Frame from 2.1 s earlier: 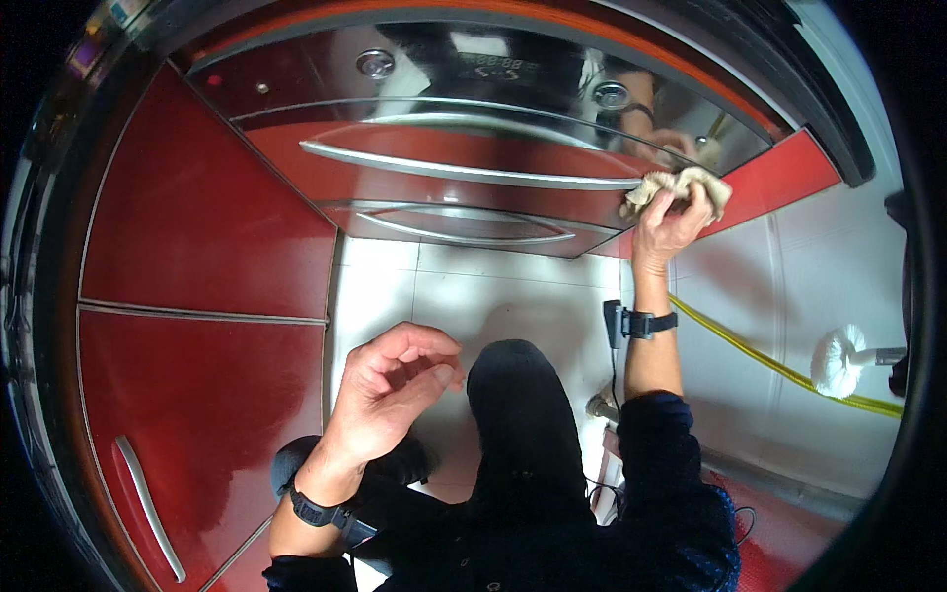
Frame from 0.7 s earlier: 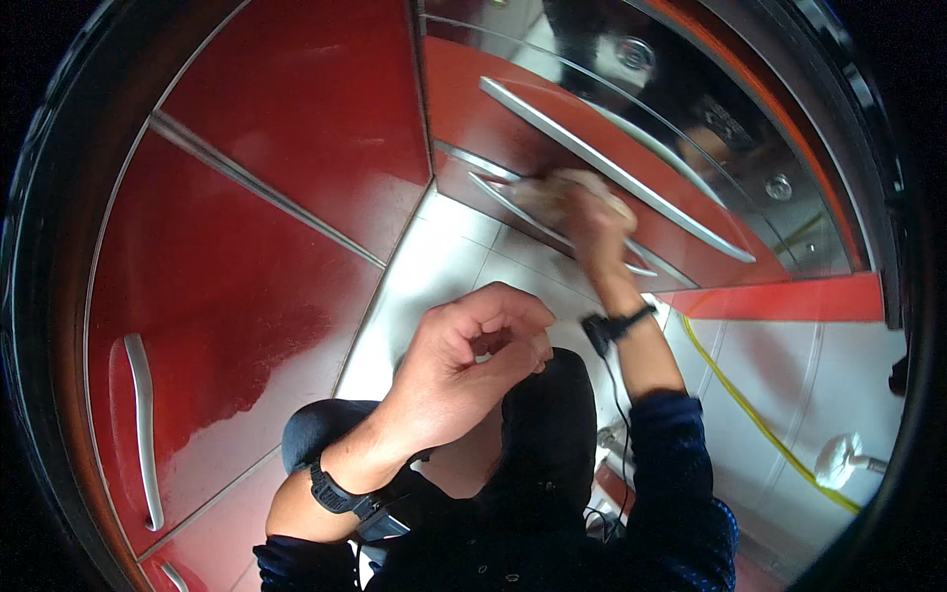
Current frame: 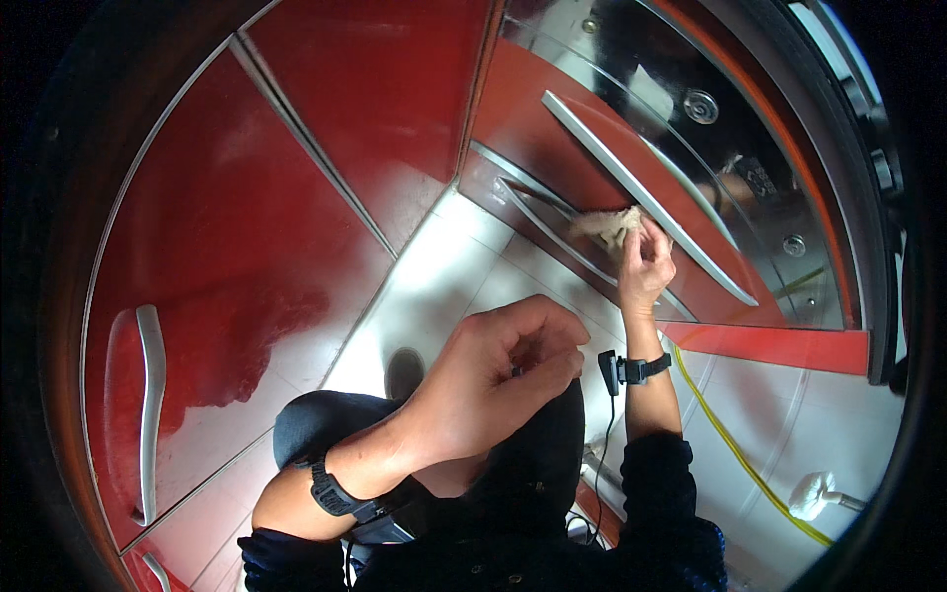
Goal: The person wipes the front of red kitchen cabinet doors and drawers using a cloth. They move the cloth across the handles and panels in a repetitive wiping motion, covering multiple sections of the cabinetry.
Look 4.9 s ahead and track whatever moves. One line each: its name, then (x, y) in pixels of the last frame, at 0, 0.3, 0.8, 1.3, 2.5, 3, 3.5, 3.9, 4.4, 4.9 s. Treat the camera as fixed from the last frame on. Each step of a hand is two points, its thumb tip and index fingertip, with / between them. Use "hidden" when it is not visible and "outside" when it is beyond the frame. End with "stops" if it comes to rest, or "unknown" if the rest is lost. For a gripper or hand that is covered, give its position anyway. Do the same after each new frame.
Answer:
beige cloth: (608, 226) (509, 141) (526, 142) (566, 168) (514, 140) (600, 234) (583, 240) (680, 288) (679, 279) (567, 165)
left hand: (570, 364)/(580, 346) (597, 384)/(607, 366) (610, 391)/(618, 369) (615, 388)/(625, 371) (613, 406)/(618, 388) (619, 403)/(626, 385) (602, 401)/(612, 380) (609, 402)/(624, 391) (613, 413)/(624, 397) (613, 402)/(619, 384)
right hand: (633, 224)/(642, 215) (546, 156)/(555, 138) (574, 159)/(575, 146) (610, 187)/(616, 172) (549, 141)/(552, 132) (646, 238)/(636, 215) (601, 278)/(599, 257) (693, 296)/(701, 286) (708, 295)/(703, 277) (592, 165)/(596, 160)

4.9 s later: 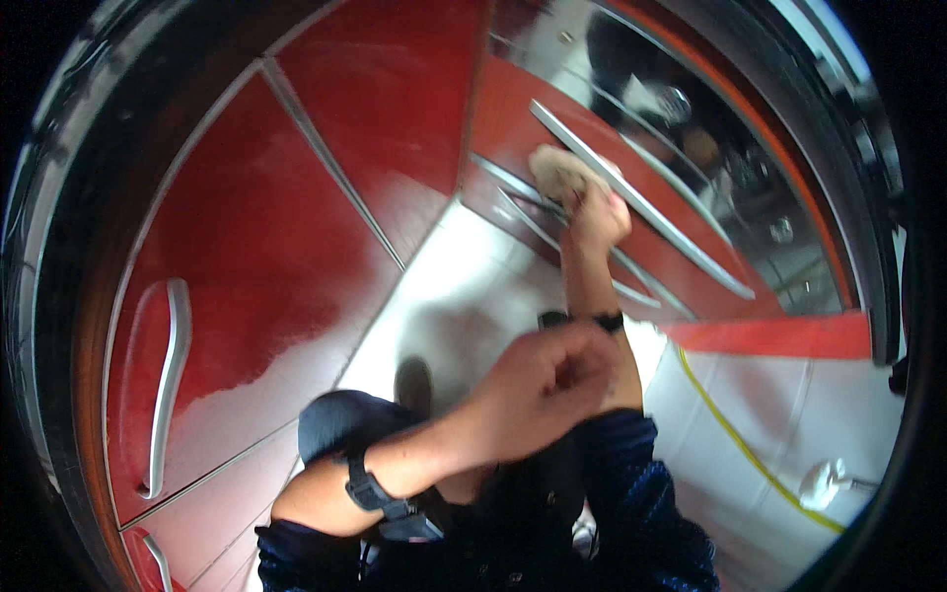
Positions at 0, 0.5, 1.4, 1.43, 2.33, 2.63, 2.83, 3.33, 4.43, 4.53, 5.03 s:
beige cloth: (562, 172) (504, 145) (562, 177) (567, 187) (563, 177) (502, 139) (585, 197) (597, 192) (537, 164) (549, 171) (526, 178)
left hand: (607, 385)/(613, 369) (608, 370)/(618, 353) (608, 367)/(613, 351) (608, 368)/(613, 351) (623, 369)/(628, 351) (624, 373)/(629, 356) (626, 380)/(630, 363) (615, 389)/(622, 373) (620, 398)/(627, 384) (623, 401)/(628, 388) (619, 390)/(627, 372)
right hand: (586, 171)/(589, 166) (529, 162)/(532, 152) (569, 170)/(562, 166) (575, 174)/(568, 169) (586, 177)/(575, 170) (548, 147)/(537, 142) (613, 189)/(605, 173) (627, 187)/(612, 174) (588, 166)/(579, 154) (599, 181)/(594, 165) (560, 193)/(545, 186)

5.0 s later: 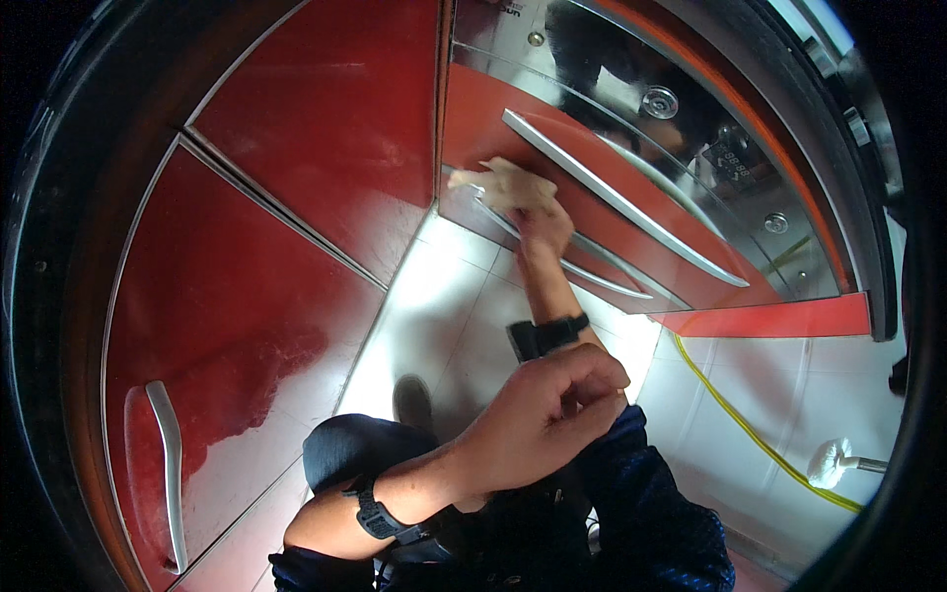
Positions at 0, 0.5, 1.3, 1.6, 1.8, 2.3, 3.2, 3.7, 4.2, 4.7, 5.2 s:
beige cloth: (505, 185) (474, 180) (469, 133) (460, 171) (467, 121) (458, 125) (562, 115) (527, 174) (489, 110) (647, 192) (653, 203)
left hand: (620, 412)/(628, 391) (601, 409)/(613, 388) (591, 398)/(605, 378) (592, 398)/(606, 374) (592, 397)/(603, 374) (590, 392)/(604, 372) (599, 397)/(616, 365) (563, 404)/(587, 376) (592, 393)/(616, 371) (594, 388)/(619, 371) (614, 399)/(643, 382)
right hand: (541, 197)/(525, 191) (516, 190)/(505, 181) (487, 137)/(474, 124) (495, 153)/(480, 144) (501, 136)/(491, 124) (499, 133)/(492, 128) (549, 129)/(569, 105) (506, 195)/(502, 178) (464, 156)/(461, 136) (651, 209)/(654, 195) (653, 210)/(656, 200)

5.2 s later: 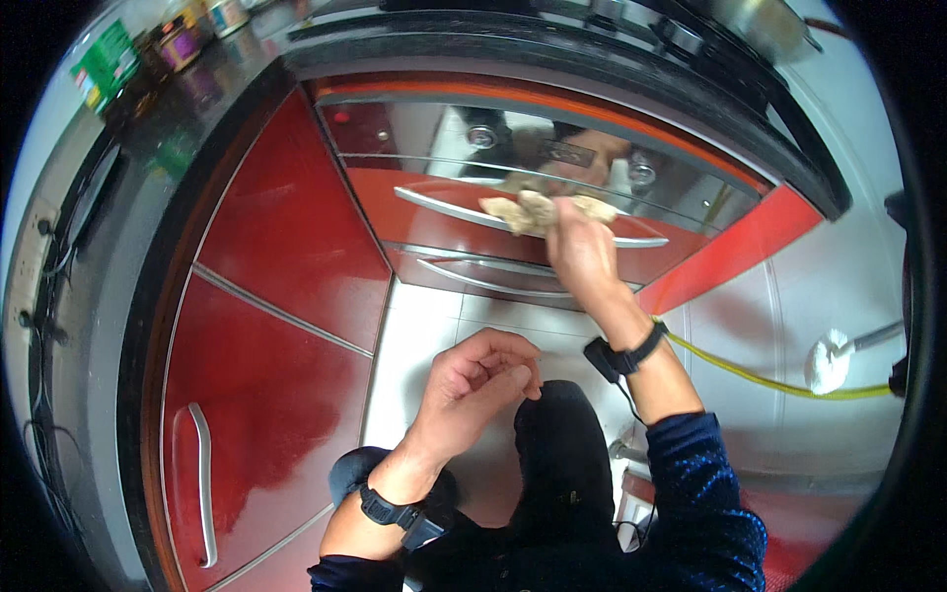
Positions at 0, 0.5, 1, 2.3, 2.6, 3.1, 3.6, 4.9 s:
beige cloth: (540, 212) (470, 195) (588, 214) (636, 283) (612, 270) (491, 274) (587, 284) (506, 309)
left hand: (517, 375)/(536, 354) (507, 365)/(521, 353) (485, 364)/(497, 352) (420, 341)/(436, 329) (410, 353)/(428, 341) (410, 359)/(428, 341) (404, 360)/(423, 342) (381, 375)/(392, 365)
right hand: (542, 217)/(543, 208) (471, 206)/(471, 204) (573, 223)/(579, 214) (655, 285)/(659, 272) (612, 265)/(615, 257) (506, 263)/(505, 263) (582, 279)/(584, 277) (519, 291)/(518, 292)

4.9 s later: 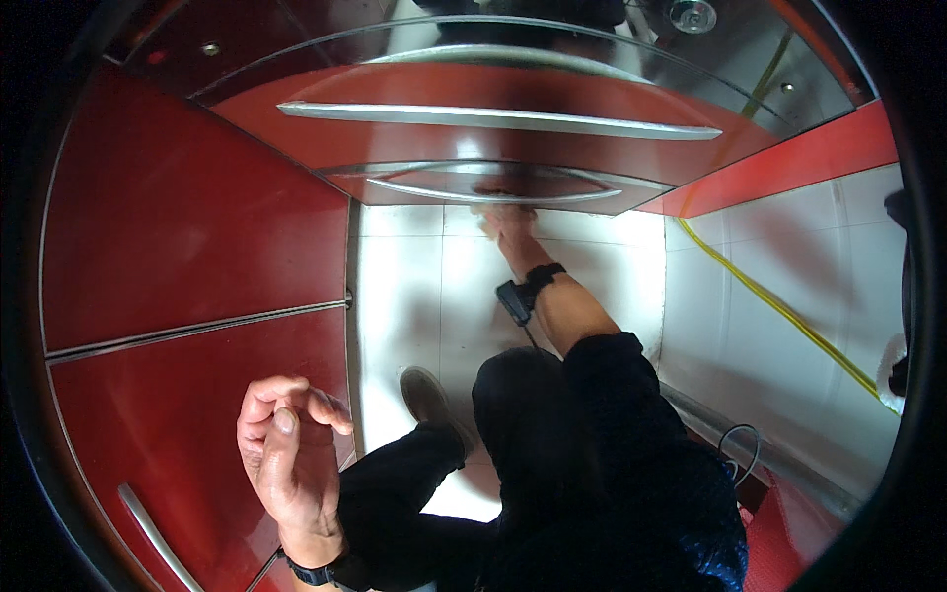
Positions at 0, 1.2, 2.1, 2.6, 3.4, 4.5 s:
beige cloth: (500, 216) (532, 221) (563, 219) (561, 217) (533, 210) (393, 280)
left hand: (281, 405)/(301, 378) (284, 389)/(302, 362) (281, 390)/(301, 365) (274, 398)/(291, 374) (271, 405)/(286, 371) (361, 273)/(380, 264)
right hand: (513, 193)/(513, 194) (557, 204)/(552, 203) (589, 207)/(581, 207) (573, 201)/(568, 192) (537, 197)/(538, 188) (432, 262)/(430, 267)

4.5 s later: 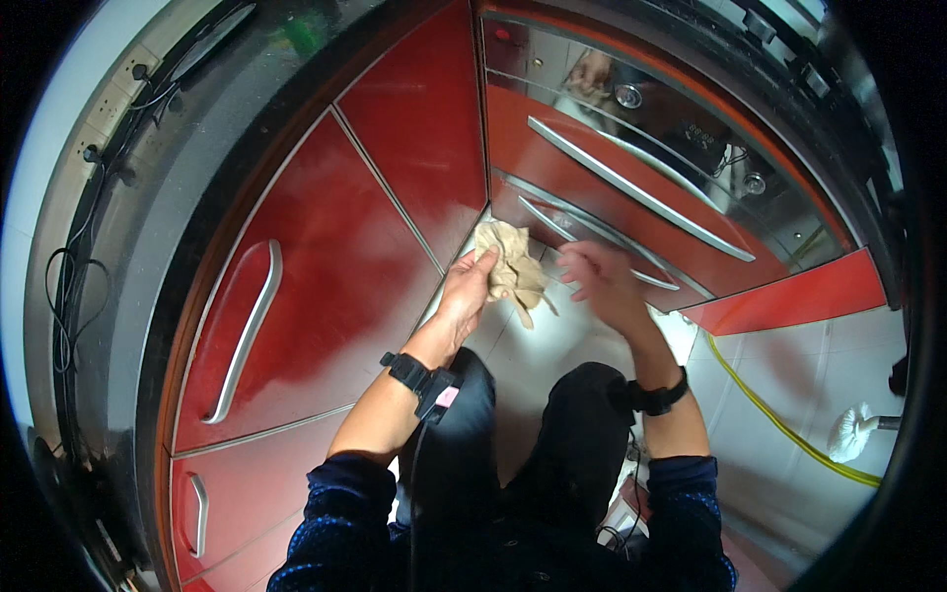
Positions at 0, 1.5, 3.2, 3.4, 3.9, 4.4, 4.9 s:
beige cloth: (512, 265) (544, 243) (543, 264) (493, 241) (500, 241) (500, 244) (506, 237)
left hand: (494, 248)/(508, 250) (531, 228)/(535, 228) (522, 252)/(525, 248) (485, 238)/(491, 235) (493, 237)/(492, 231) (489, 237)/(489, 235) (501, 232)/(492, 229)
right hand: (565, 255)/(556, 261) (696, 311)/(691, 307) (695, 312)/(692, 311) (693, 305)/(690, 304) (696, 308)/(694, 308) stops

